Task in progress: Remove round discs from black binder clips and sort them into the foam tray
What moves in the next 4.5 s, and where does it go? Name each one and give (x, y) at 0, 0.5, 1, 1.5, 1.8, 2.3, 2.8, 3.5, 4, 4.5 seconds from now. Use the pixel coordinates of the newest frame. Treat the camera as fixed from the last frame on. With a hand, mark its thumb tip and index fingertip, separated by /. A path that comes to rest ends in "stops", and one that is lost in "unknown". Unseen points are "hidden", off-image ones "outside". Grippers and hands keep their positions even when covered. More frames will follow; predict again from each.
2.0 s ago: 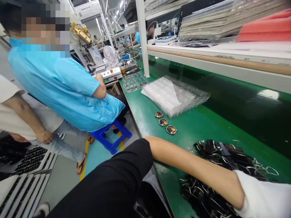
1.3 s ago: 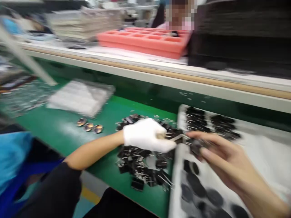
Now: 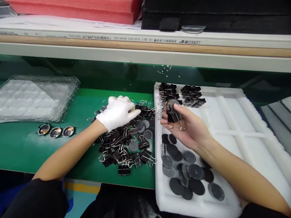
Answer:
round dark disc assembly: (172, 107) (162, 123) (164, 130) (168, 124) (166, 120) (123, 97) (108, 99) (105, 101) (104, 101) (102, 100)
black binder clip: (173, 116) (169, 134) (172, 129) (174, 125) (176, 122) (130, 95) (111, 96) (109, 100) (107, 101) (105, 99)
black binder clip: hidden (150, 113) (150, 118) (148, 112) (99, 94) (95, 101) (95, 101) (95, 101) (94, 102) (91, 101)
left hand: (139, 111)/(129, 114) (141, 112)/(132, 120) (144, 127)/(131, 127) (138, 113)/(128, 119) (102, 90)/(93, 103) (101, 81)/(94, 91) (99, 86)/(101, 82) (94, 81)/(100, 92) (94, 81)/(100, 91) (90, 78)/(99, 89)
right hand: (170, 104)/(169, 107) (162, 121)/(155, 121) (163, 134)/(156, 132) (167, 126)/(160, 125) (159, 131)/(156, 114) (123, 103)/(123, 96) (108, 103)/(107, 99) (105, 106)/(105, 101) (103, 107)/(103, 103) (102, 105)/(101, 102)

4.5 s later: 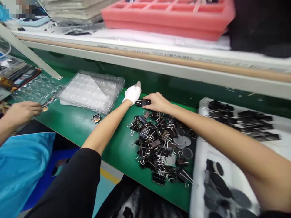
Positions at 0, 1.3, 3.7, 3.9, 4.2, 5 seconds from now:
round dark disc assembly: (144, 102) (280, 140) hidden hidden hidden hidden
black binder clip: (147, 102) (290, 145) hidden hidden hidden hidden
black binder clip: (139, 103) (275, 137) hidden hidden hidden hidden
round metal watch case: hidden hidden hidden hidden (216, 129) (204, 126)
round dark gray disc: hidden hidden (265, 169) (277, 149) (235, 143) (223, 150)
left hand: (139, 80)/(141, 91) (192, 117)/(194, 119) unknown
right hand: (144, 107)/(142, 104) (278, 142)/(273, 135) (279, 178)/(260, 169) outside/(270, 146) (242, 155)/(252, 155) (236, 149)/(224, 145)

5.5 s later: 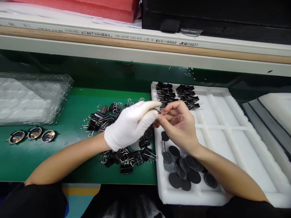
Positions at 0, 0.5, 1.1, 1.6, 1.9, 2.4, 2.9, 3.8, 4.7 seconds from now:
round dark gray disc: (158, 113) (158, 112) (156, 120) (158, 127) (157, 127) (165, 108) (167, 113) (136, 116) (146, 113)
black binder clip: hidden hidden (151, 110) (149, 117) (147, 119) (153, 110) (159, 115) (132, 107) (139, 112)
left hand: (156, 113)/(161, 105) (144, 113)/(139, 114) (146, 99)/(136, 107) (149, 125)/(130, 122) (147, 125)/(130, 122) (147, 113)/(133, 119) (149, 119)/(140, 125) (138, 93)/(141, 102) (148, 102)/(138, 114)
right hand: (154, 117)/(165, 113) (157, 112)/(156, 108) (159, 120)/(155, 113) (161, 130)/(156, 123) (160, 130)/(155, 123) (165, 108)/(160, 104) (166, 114)/(160, 110) (159, 114)/(161, 118) (161, 115)/(157, 106)

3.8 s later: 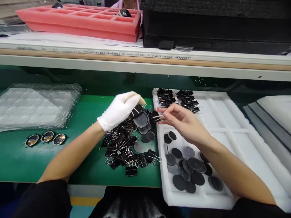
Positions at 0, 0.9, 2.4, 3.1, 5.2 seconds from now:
round dark gray disc: (140, 119) (149, 116) (152, 108) (204, 99) hidden
black binder clip: (136, 111) (143, 115) (145, 107) (197, 100) hidden
black binder clip: (155, 117) (156, 115) (159, 108) (209, 98) hidden
left hand: (142, 99)/(144, 106) (150, 107)/(141, 117) (146, 96)/(146, 102) (147, 110)/(147, 93) (44, 146)/(43, 135)
right hand: (160, 117)/(163, 121) (162, 117)/(159, 110) (165, 113)/(166, 105) (201, 106)/(198, 99) unknown

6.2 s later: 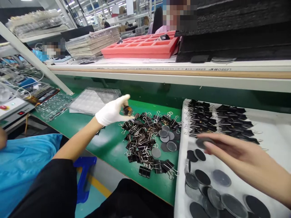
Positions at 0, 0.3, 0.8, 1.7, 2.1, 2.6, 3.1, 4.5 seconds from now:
round metal watch case: (128, 111) (163, 123) (175, 124) hidden hidden hidden hidden hidden
round dark gray disc: hidden (168, 126) (175, 125) (173, 128) (172, 133) (170, 135) (185, 124) (174, 130)
black binder clip: hidden hidden hidden (165, 116) (168, 125) (165, 128) (176, 126) (181, 127)
left hand: (132, 118)/(129, 97) (166, 128)/(176, 106) (166, 124)/(172, 109) (160, 113)/(152, 116) (167, 116)/(160, 122) (167, 134)/(148, 129) (170, 133)/(154, 130) (167, 108)/(166, 114)

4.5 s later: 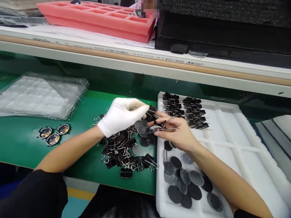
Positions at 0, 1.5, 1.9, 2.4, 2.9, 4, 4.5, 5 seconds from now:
round dark gray disc: (155, 128) (165, 115) (163, 128) (162, 123) (213, 131) hidden hidden hidden
black binder clip: (161, 125) (173, 114) (174, 132) (169, 124) (221, 133) hidden hidden hidden
black binder clip: (151, 113) (156, 118) (155, 124) (155, 121) (205, 130) hidden hidden hidden
round metal watch case: hidden hidden hidden hidden hidden (63, 131) (64, 131) (102, 129)
left hand: (148, 106)/(146, 112) (152, 125)/(144, 128) (156, 113)/(146, 133) (152, 117)/(151, 115) (152, 119)/(152, 117) (10, 125)/outside (71, 135)/(65, 126) (108, 136)/(98, 124)
right hand: (154, 133)/(155, 122) (161, 119)/(169, 115) (165, 131)/(165, 121) (163, 124)/(160, 120) (213, 132)/(210, 130) unknown

